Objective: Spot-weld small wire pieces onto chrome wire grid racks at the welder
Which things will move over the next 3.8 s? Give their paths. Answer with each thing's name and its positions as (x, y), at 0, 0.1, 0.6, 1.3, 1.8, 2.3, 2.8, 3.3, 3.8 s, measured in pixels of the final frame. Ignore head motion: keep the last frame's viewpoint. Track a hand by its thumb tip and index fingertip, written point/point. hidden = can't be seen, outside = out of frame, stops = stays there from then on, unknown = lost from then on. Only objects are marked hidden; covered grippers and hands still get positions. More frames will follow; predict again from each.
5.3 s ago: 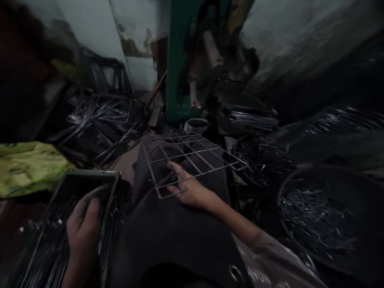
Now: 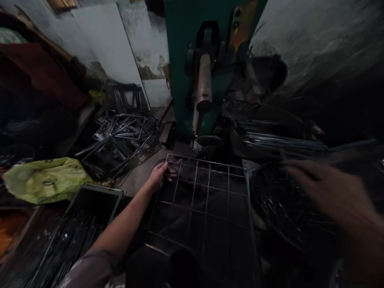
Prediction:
chrome wire grid rack: (201, 206) (201, 205) (191, 204) (190, 203) (187, 204) (189, 207) (187, 206) stops
rectangular wire frame: (203, 206) (203, 205) (193, 204) (192, 203) (189, 204) (191, 207) (189, 206) stops
small bent wire piece: (282, 162) (234, 173) (180, 171) (177, 170) (178, 171) (182, 171) (179, 171) stops
left hand: (170, 162)/(169, 165) (170, 162)/(169, 166) (160, 163)/(163, 166) (160, 163)/(162, 165) (157, 164)/(160, 166) (155, 165)/(159, 164) (153, 167)/(154, 166) (150, 168)/(154, 167) (149, 169)/(153, 168)
right hand: (285, 168)/(281, 165) (245, 178)/(239, 172) (197, 179)/(188, 174) (193, 173)/(191, 172) (200, 173)/(199, 168) (205, 171)/(209, 165) (204, 173)/(206, 165) (205, 176)/(212, 166) (205, 173)/(208, 163)

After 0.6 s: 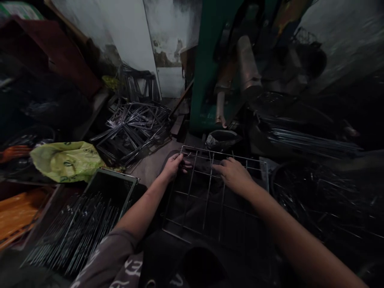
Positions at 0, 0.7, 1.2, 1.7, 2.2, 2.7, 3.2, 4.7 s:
chrome wire grid rack: (215, 196) (214, 194) (213, 195) (215, 198) (213, 197) (215, 197) (213, 199) (213, 171)
rectangular wire frame: (217, 196) (216, 194) (215, 196) (217, 198) (215, 197) (217, 198) (215, 199) (217, 171)
small bent wire piece: (203, 162) (200, 161) (203, 163) (207, 163) (204, 162) (206, 163) (204, 164) (200, 140)
left hand: (184, 153)/(185, 156) (184, 153)/(184, 156) (182, 154)/(182, 156) (181, 155)/(182, 154) (180, 156)/(178, 155) (179, 157)/(178, 156) (178, 157)/(178, 158) (178, 137)/(178, 143)
right hand: (222, 172)/(211, 167) (218, 165)/(214, 165) (228, 166)/(225, 161) (233, 165)/(235, 159) (232, 166)/(232, 158) (234, 170)/(240, 160) (233, 167)/(234, 157) (227, 140)/(225, 133)

